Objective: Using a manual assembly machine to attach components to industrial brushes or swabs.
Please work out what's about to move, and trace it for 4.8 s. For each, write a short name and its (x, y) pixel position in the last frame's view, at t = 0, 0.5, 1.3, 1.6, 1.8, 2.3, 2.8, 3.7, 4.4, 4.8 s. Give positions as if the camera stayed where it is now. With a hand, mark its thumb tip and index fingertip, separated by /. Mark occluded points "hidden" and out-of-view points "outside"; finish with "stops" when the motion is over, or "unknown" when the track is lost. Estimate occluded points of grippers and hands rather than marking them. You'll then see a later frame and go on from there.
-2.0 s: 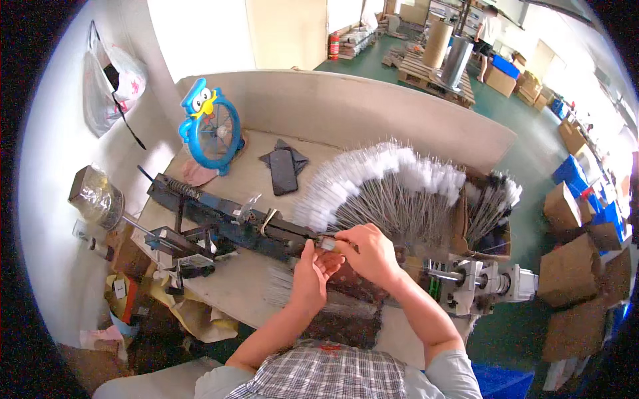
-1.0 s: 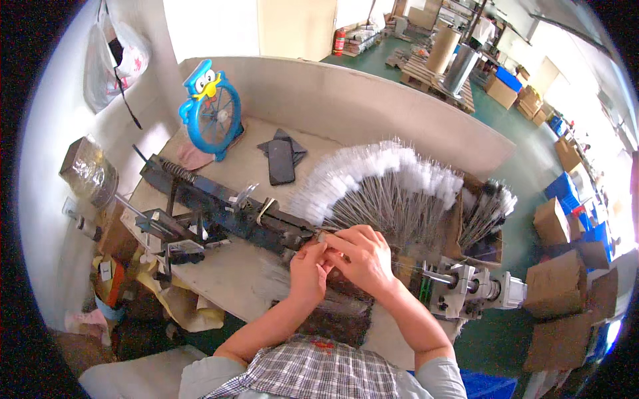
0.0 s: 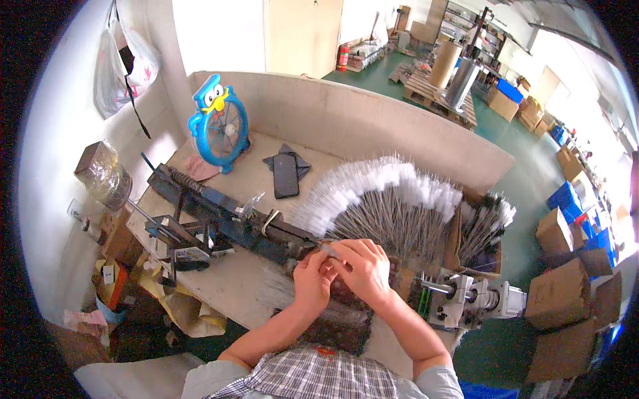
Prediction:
white clamp lever handle: hidden hidden (329, 270) (329, 270) (329, 270) (317, 272) (313, 274) hidden (294, 267) (296, 271)
twisted-wire brush with white bristles: (329, 249) (330, 248) (355, 254) (355, 254) (355, 254) (355, 254) (355, 254) (368, 195) hidden hidden
thin folded metal wire: hidden hidden hidden hidden hidden (345, 305) (370, 313) (392, 263) (383, 275) hidden
black bristle dispenser lever: (172, 268) (172, 268) (172, 268) (170, 268) (158, 261) (171, 266) stops
left hand: (324, 256)/(325, 254) (323, 253)/(326, 252) (300, 275)/(309, 267) (164, 269)/(171, 272) (148, 263)/(157, 267) (318, 280)/(317, 277) (302, 293)/(320, 311) (378, 225)/(379, 217) (295, 264)/(307, 280) (290, 267)/(286, 268)
right hand: (337, 261)/(336, 247) (340, 263)/(341, 251) (369, 295)/(366, 286) (366, 314)/(362, 307) (372, 314)/(369, 308) (375, 315)/(370, 308) (402, 317)/(398, 309) (413, 273)/(413, 270) (317, 250)/(319, 249) (320, 248)/(323, 248)

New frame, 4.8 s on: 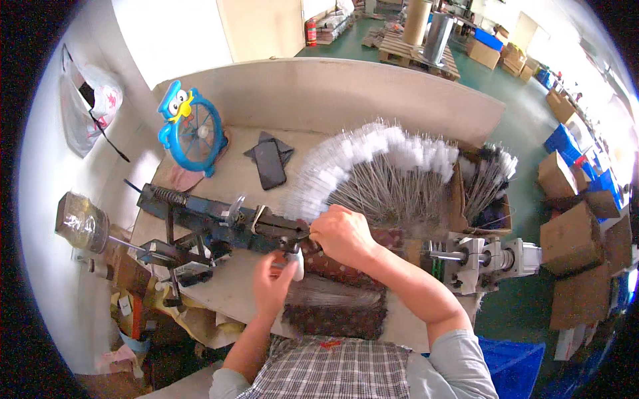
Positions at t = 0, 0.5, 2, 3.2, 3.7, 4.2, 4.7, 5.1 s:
white clamp lever handle: (297, 263) (321, 263) (306, 266) stops
left hand: (290, 260)/(286, 262) (308, 254)/(319, 261) (262, 292)/(259, 286) (260, 298)/(258, 294) (260, 299)/(258, 295) (260, 299)/(258, 295) (236, 290)/(236, 286) (220, 280)/(223, 277)
right hand: (316, 235)/(319, 235) (317, 235)/(320, 234) (351, 191)/(353, 189) (344, 209)/(344, 200) (344, 214)/(343, 210) (344, 200)/(342, 192) (345, 205)/(338, 194) (337, 232)/(323, 221)

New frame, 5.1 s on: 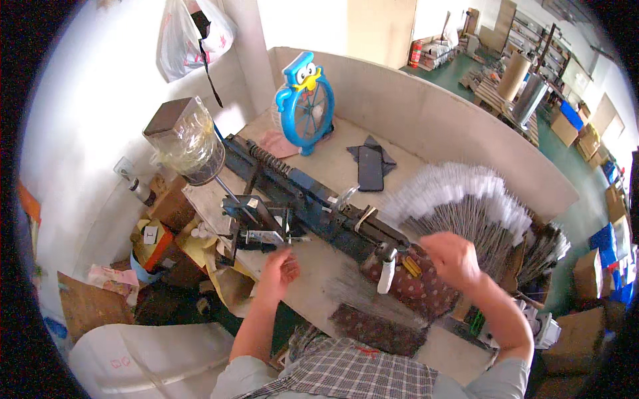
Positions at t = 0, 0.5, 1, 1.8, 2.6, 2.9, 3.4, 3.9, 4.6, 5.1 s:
small yellow comb tool: (411, 266) (413, 264) (421, 286) (447, 269) (424, 253) (422, 260) hidden hidden hidden hidden
twisted-wire brush with white bristles: hidden hidden (306, 240) (450, 264) (443, 256) (437, 255) (451, 256) (448, 256) stops
black bristle dispenser lever: (236, 237) (245, 248) (249, 245) stops
left hand: (283, 254)/(285, 252) (256, 256)/(252, 253) (295, 237)/(299, 244) (427, 272)/(431, 275) (409, 256)/(411, 262) (407, 255)/(414, 267) (407, 257)/(411, 264) (408, 260)/(409, 255) stops
right hand: (429, 254)/(423, 241) (414, 270)/(419, 255) (419, 293)/(423, 282) (453, 277)/(455, 268) (424, 255)/(424, 253) (425, 257)/(423, 257) (422, 265)/(430, 251) (422, 270)/(427, 259) stops

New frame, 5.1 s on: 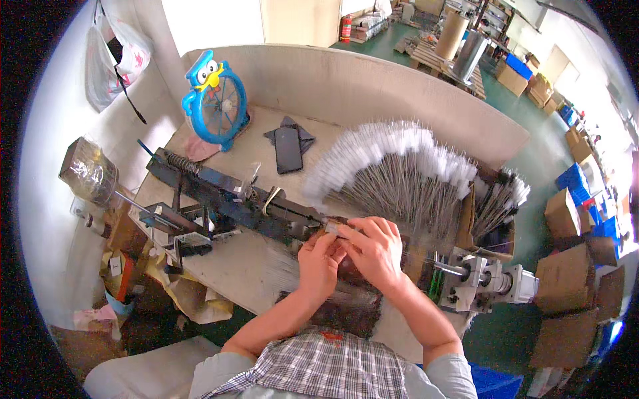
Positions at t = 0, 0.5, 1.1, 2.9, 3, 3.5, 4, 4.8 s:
white clamp lever handle: (281, 238) (281, 238) (281, 238) (281, 238) (281, 238) (281, 238) (281, 238) (322, 257)
twisted-wire brush with white bristles: (332, 228) (337, 227) (361, 233) (361, 233) (361, 233) (344, 201) hidden hidden
thin folded metal wire: hidden hidden hidden (432, 242) (443, 228) (379, 238) (387, 252) (374, 243)
left hand: (330, 236)/(333, 232) (334, 234)/(335, 229) (307, 232)/(333, 230) (318, 276)/(332, 294) (367, 292)/(370, 301) (369, 228)/(371, 226) (311, 275)/(312, 274) (325, 252)/(324, 251)
right hand: (346, 243)/(345, 229) (348, 243)/(351, 228) (365, 252)/(367, 243) (454, 277)/(450, 268) (471, 262)/(467, 251) (423, 264)/(424, 259) (330, 231)/(335, 231) (351, 261)/(350, 261)

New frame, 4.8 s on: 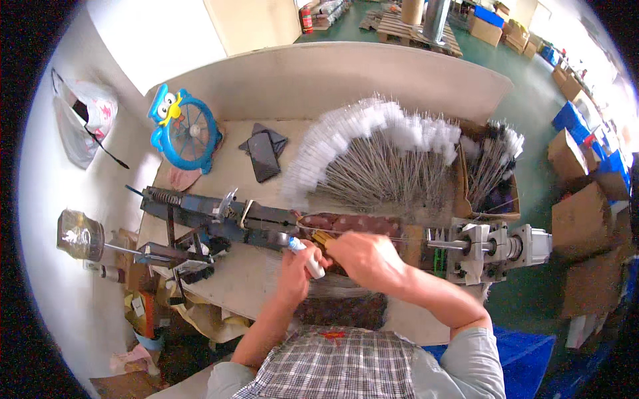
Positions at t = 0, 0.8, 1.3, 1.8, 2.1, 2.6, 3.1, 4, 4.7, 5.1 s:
small yellow comb tool: (323, 238) (339, 256) (347, 247) (370, 239) (345, 231) (327, 230) hidden hidden hidden hidden
twisted-wire brush with white bristles: hidden (212, 258) (238, 262) (355, 235) (309, 231) (291, 229) (308, 231) (301, 234) (290, 238) (292, 234)
left hand: (316, 251)/(317, 250) (215, 259)/(223, 261) (263, 272)/(265, 273) (355, 240)/(359, 239) (314, 235)/(320, 236) (312, 231)/(325, 240) (302, 234)/(313, 236) (308, 232)/(316, 233) (318, 233)/(319, 229) (320, 234)/(321, 227)
right hand: (340, 257)/(339, 257) (339, 257)/(333, 247) (365, 247)/(354, 237) (375, 243)/(372, 234) (357, 236)/(357, 225) (328, 226)/(328, 221) (322, 236)/(323, 220) (330, 243)/(323, 226) (333, 241)/(329, 228) (333, 238)/(328, 223)

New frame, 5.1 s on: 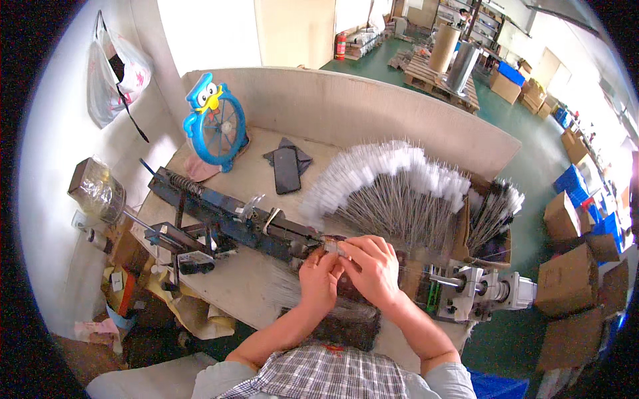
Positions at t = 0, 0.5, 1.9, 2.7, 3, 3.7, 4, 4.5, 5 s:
twisted-wire brush with white bristles: (332, 246) (343, 255) (351, 252) (351, 252) (350, 270) (333, 264) (325, 261) (313, 252) hidden
thin folded metal wire: hidden hidden (358, 296) (379, 298) (454, 232) (373, 256) (409, 261) (400, 272) (396, 270)
left hand: (331, 254)/(333, 249) (300, 250)/(329, 248) (237, 279)/(246, 280) (326, 307)/(339, 323) (407, 288)/(410, 275) (388, 264)/(390, 250) (398, 257)/(402, 262) (390, 262)/(395, 269) (292, 272)/(297, 272)
right hand: (346, 260)/(344, 245) (357, 271)/(357, 262) (382, 305)/(384, 303) (418, 306)/(408, 295) (467, 257)/(467, 252) (427, 266)/(423, 263) (429, 264)/(425, 259) (417, 278)/(416, 274) (328, 254)/(330, 251)

